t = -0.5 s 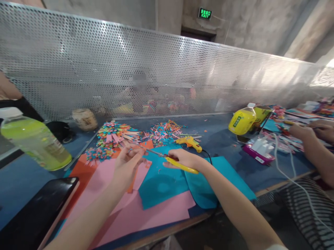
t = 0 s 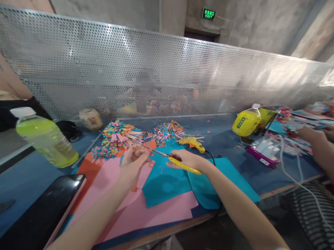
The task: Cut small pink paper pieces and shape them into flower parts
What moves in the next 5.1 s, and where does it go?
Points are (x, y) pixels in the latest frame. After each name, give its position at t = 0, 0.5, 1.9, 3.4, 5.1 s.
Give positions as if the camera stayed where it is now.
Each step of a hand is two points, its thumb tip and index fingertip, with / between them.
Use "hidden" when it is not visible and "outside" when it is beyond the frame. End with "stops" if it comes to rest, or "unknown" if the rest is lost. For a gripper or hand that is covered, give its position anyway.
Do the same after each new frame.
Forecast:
left hand: (150, 152)/(142, 148) (147, 149)/(141, 146) (147, 150)/(140, 145) (148, 151)/(141, 146) (160, 162)/(160, 160)

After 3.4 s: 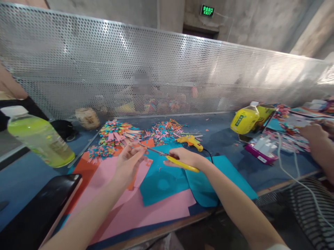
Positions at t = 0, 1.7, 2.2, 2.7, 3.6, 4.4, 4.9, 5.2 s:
yellow and red handled scissors: (172, 158) hidden (180, 150) stops
left hand: (145, 150)/(138, 145) (158, 161)/(158, 159) (157, 161)/(156, 159) (157, 160)/(155, 159) (157, 162)/(159, 160) (158, 160)/(159, 160) (157, 159)/(157, 162) (159, 160)/(160, 163)

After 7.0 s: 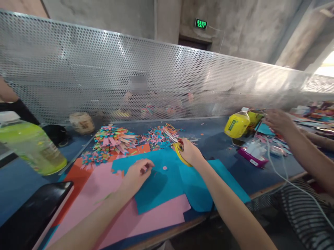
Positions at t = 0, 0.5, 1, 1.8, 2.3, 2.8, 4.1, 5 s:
yellow and red handled scissors: (178, 147) (177, 147) (181, 149) (180, 148) (183, 156) (184, 153) (206, 151) (214, 153)
left hand: (151, 168)/(154, 168) (151, 168)/(156, 166) (154, 168)/(157, 165) (157, 159)/(157, 157) (155, 160)/(155, 159) (156, 166)/(158, 164) (159, 169)/(162, 168) (160, 171)/(165, 170)
right hand: (173, 147)/(180, 144) (170, 150)/(178, 146) (173, 147)/(181, 145) (173, 149)/(181, 146) (179, 157)/(185, 155) (184, 154)/(187, 150) (207, 153)/(210, 149) unknown

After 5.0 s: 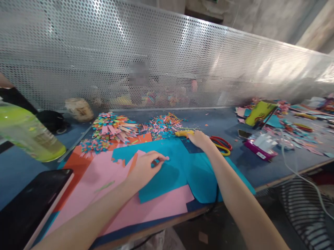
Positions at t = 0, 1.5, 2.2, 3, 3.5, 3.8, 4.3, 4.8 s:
yellow hot glue gun: hidden (187, 129) (179, 140) stops
left hand: (163, 161)/(168, 160) (159, 156)/(159, 154) (155, 167)/(161, 168) (158, 170)/(163, 173) (159, 170)/(163, 173) (159, 170)/(164, 172) (159, 170)/(163, 173) (157, 167)/(161, 168)

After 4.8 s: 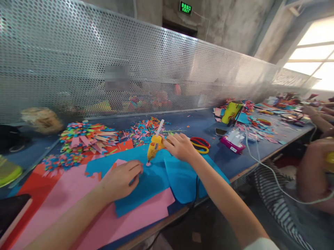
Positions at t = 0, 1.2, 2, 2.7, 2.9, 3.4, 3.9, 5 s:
yellow hot glue gun: (155, 145) (157, 145) (160, 143) (170, 140) stops
left hand: (136, 175)/(142, 175) (144, 173)/(148, 175) (145, 175)/(152, 174) (144, 176)/(150, 175) (144, 176)/(151, 176) (146, 178)/(151, 178) (146, 179)/(151, 179) (144, 177)/(149, 177)
right hand: (167, 145)/(163, 140) (168, 148)/(163, 139) (170, 147)/(167, 136) (162, 150)/(160, 145) (157, 157)/(152, 155) (156, 160)/(152, 156) (155, 163)/(151, 158) (156, 160)/(152, 154)

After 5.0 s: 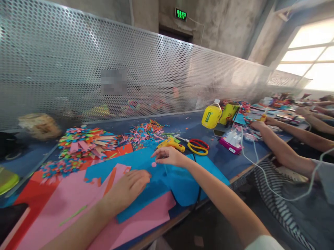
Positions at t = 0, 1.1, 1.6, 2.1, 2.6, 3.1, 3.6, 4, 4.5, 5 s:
small pink paper circle: (154, 165) (152, 173) (152, 172) (151, 167) (148, 166) (150, 167) (149, 166) (149, 166) (149, 167) (146, 165)
left hand: (145, 181)/(149, 181) (143, 176)/(148, 174) (142, 176)/(151, 171) (143, 169)/(140, 159) (144, 168)/(139, 158) (145, 168)/(141, 159) (145, 168)/(141, 159) (145, 168)/(141, 159) (145, 168)/(141, 160) (143, 167)/(138, 159)
right hand: (156, 163)/(153, 158) (153, 171)/(148, 165) (154, 170)/(150, 164) (152, 165)/(150, 158) (152, 165)/(149, 159) (150, 167)/(149, 160) (151, 164)/(148, 159) (149, 168)/(148, 160) (149, 166)/(147, 160) (150, 168)/(148, 163)

